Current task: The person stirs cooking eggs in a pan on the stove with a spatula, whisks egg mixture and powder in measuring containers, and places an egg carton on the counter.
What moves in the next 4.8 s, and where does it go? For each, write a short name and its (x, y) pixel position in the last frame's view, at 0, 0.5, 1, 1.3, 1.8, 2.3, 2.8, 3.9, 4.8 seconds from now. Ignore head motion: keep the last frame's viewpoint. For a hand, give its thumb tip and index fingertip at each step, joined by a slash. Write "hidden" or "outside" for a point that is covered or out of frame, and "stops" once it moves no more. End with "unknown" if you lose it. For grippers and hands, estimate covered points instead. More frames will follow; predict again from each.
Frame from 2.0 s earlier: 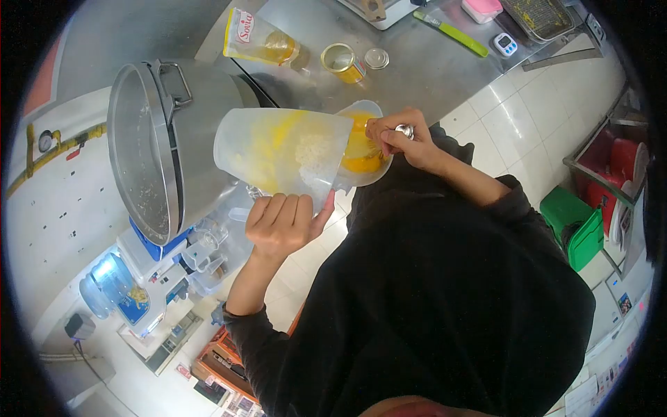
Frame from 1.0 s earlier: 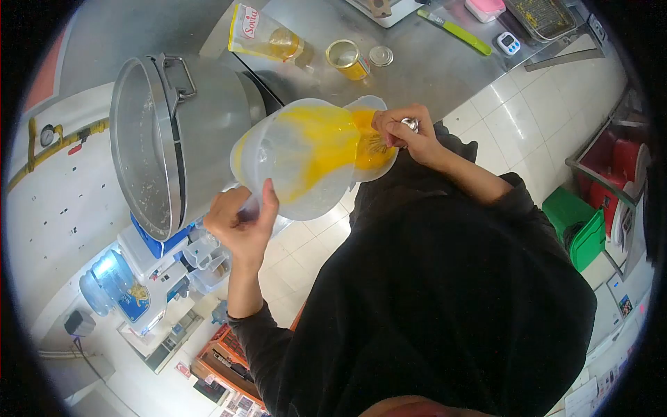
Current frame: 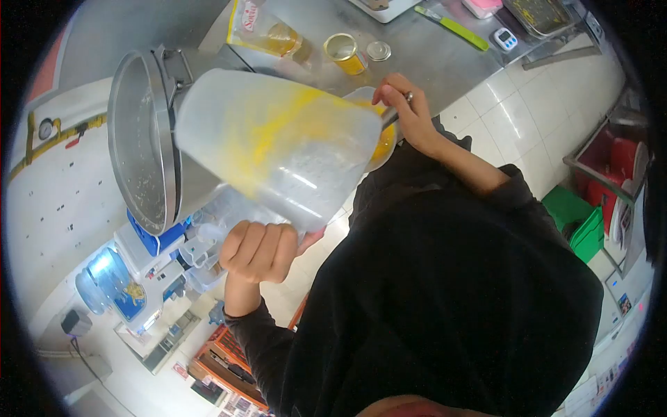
large translucent pitcher with egg residue: (279, 148) (225, 166) (228, 188) (226, 194) (277, 157) (274, 180) (281, 224) (283, 219) (323, 154)
measuring jug of egg yolks: (379, 133) (365, 132) (371, 138) (372, 138) (370, 134) (353, 136) (354, 135) (282, 102) (275, 100)
metal whisk: (391, 115) (389, 121) (387, 123) (387, 122) (388, 119) (379, 123) (362, 102) (283, 72) (276, 70)
green-handled knife: (453, 28) (453, 28) (453, 28) (453, 28) (453, 28) (453, 28) (453, 28) (453, 28) (438, 19)
left hand: (311, 218)/(279, 239) (267, 257)/(232, 271) (272, 280)/(229, 281) (272, 291)/(228, 287) (294, 210)/(272, 235) (236, 220)/(249, 213) (240, 259)/(246, 235) (255, 257)/(261, 238) (300, 195)/(305, 197)
right hand: (385, 88)/(382, 100) (385, 89)/(381, 101) (388, 87)/(381, 101) (388, 86)/(382, 101) (387, 87)/(382, 100) (388, 100)/(374, 102) (366, 62)/(357, 64) (293, 84)/(291, 89) (455, 35)/(454, 17)

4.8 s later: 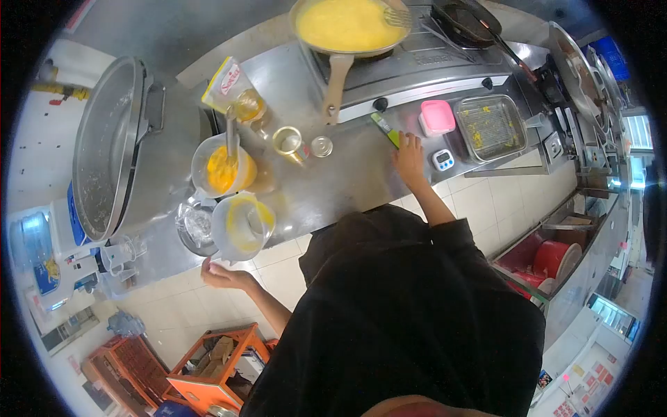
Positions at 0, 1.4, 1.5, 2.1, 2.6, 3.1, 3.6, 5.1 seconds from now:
green-handled knife: (388, 130) (353, 190) (341, 178) (282, 179) (244, 173) (250, 175) (218, 210) (238, 177)
yellow powder can: (291, 145) (302, 191) (287, 195) (212, 219) (180, 229) (179, 226) (184, 221) (178, 216)
left hand: (214, 259)/(218, 260) (323, 192)/(298, 171) (307, 197)/(278, 176) (232, 224)/(195, 207) (193, 233)/(161, 226) (191, 231)/(160, 225) (206, 225)/(174, 211) (196, 218)/(165, 208)
right hand: (395, 151)/(401, 135) (360, 196)/(346, 185) (353, 170)/(343, 163) (292, 167)/(289, 171) (253, 196)/(247, 185) (262, 201)/(250, 193) (203, 229)/(194, 219) (235, 192)/(229, 184)

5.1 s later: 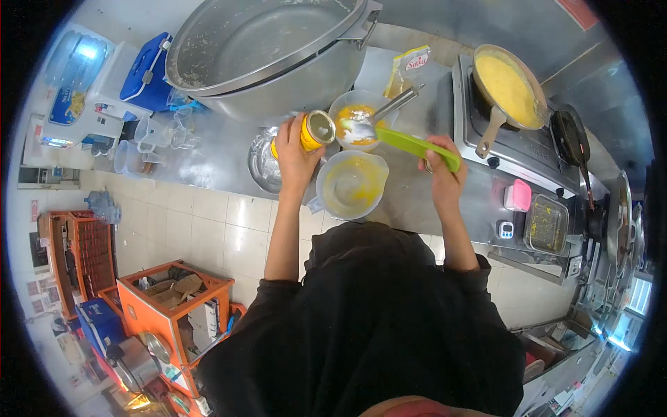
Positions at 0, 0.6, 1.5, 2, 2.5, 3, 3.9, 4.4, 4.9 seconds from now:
green-handled knife: (404, 143) (381, 131) (400, 132) (397, 173) (515, 227) (552, 268) (544, 234) (527, 229) (514, 230)
yellow powder can: (308, 132) (320, 134) (302, 136) (347, 139) (444, 149) (436, 113) stops
pink plastic lid: (522, 195) (522, 195) (522, 195) (522, 195) (522, 195) (522, 195) (490, 197) (447, 207) (447, 207)
small clear tub of white powder: (510, 196) (510, 196) (510, 196) (510, 196) (510, 196) (510, 196) (510, 196) (475, 211) (476, 211)
left hand: (324, 147)/(305, 115) (334, 151)/(320, 116) (316, 146)/(289, 120) (359, 157)/(337, 117) (458, 156)/(437, 132) (449, 149)/(440, 142) (495, 209)/(498, 190) (485, 228)/(494, 197) (491, 230)/(500, 201)
right hand: (425, 154)/(424, 144) (403, 129)/(398, 126) (431, 149)/(424, 143) (426, 204)/(420, 188) (525, 254)/(519, 247) (546, 294)/(546, 285) (546, 260)/(544, 251) (540, 235)/(537, 232) (523, 232)/(520, 231)

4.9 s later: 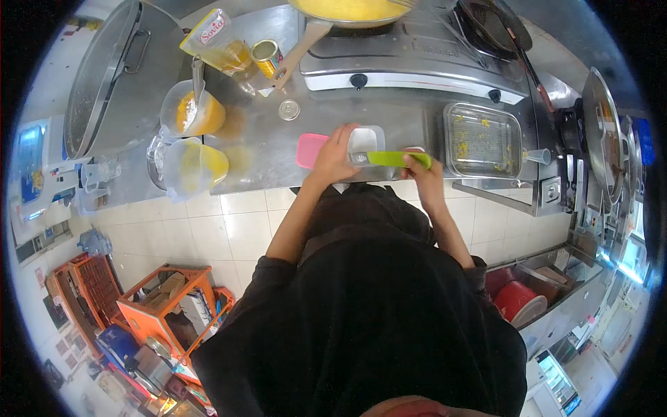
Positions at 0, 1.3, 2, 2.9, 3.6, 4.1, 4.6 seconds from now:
green-handled knife: (388, 158) (150, 143) (166, 144) (124, 162) (170, 126) (158, 141) (184, 139)
small clear tub of white powder: (365, 144) (170, 172) (183, 133) (171, 135) (151, 153) (154, 155) (154, 159)
left hand: (362, 165)/(357, 126) (152, 192)/(124, 176) (151, 164)/(124, 145) (145, 161)/(118, 149) (139, 171)/(112, 164) (140, 175)/(112, 169) (147, 172)/(115, 171)
right hand: (404, 158)/(401, 157) (182, 149)/(168, 140) (191, 127)/(194, 128) (146, 154)/(144, 148) (190, 117)/(195, 112) (194, 150)/(174, 140) (224, 156)/(210, 146)

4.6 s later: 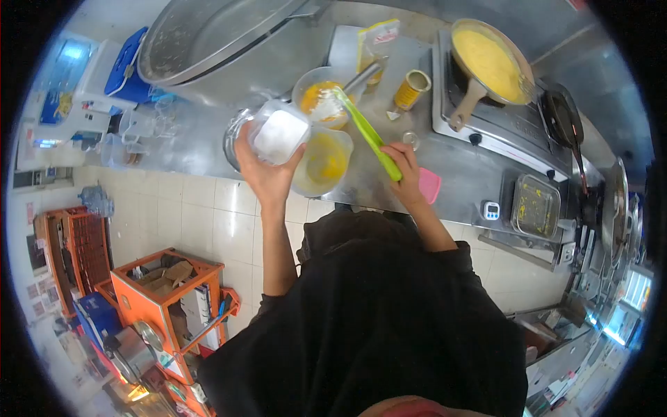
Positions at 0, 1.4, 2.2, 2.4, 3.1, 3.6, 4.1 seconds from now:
green-handled knife: (367, 132) hidden (469, 164) stops
round metal can lid: (410, 141) (410, 141) (410, 141) (410, 141) (408, 148) (399, 131) (424, 76)
pink plastic lid: (428, 186) (485, 175) (478, 206) (468, 202) (496, 175) stops
small clear tub of white powder: (279, 133) (481, 199) (480, 217) (469, 214) hidden hidden hidden
left hand: (302, 146)/(251, 124) (488, 210)/(471, 161) (489, 192)/(481, 182) (473, 184)/(461, 185) (409, 159)/(415, 138) (404, 137)/(400, 123) (429, 92)/(432, 85)
right hand: (389, 167)/(385, 152) (502, 188)/(505, 174) (495, 190)/(483, 187) (488, 185)/(477, 183) (514, 171)/(505, 173) (551, 150)/(560, 141) (563, 151)/(566, 141)

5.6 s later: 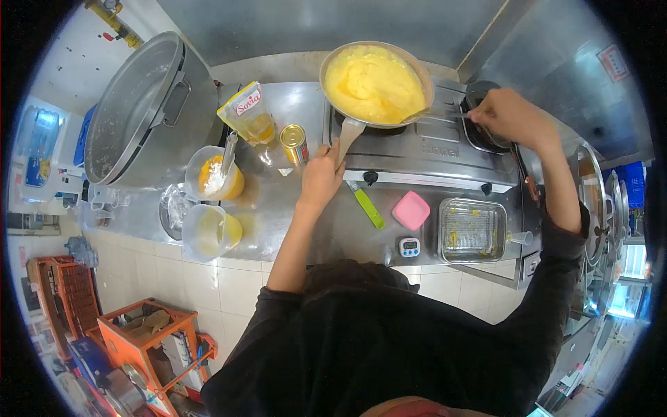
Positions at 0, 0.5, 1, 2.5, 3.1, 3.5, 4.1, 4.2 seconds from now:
slotted metal spatula: (443, 114) (409, 78) (413, 90) (418, 136) (391, 88) (395, 128) (429, 120) (428, 104)
right hand: (470, 120)/(475, 117) (434, 103)/(431, 97) (457, 88)/(456, 83) (446, 146)/(455, 147) (394, 108)/(402, 109) (423, 148)/(429, 146) (444, 142)/(446, 140) (440, 139)/(441, 135)

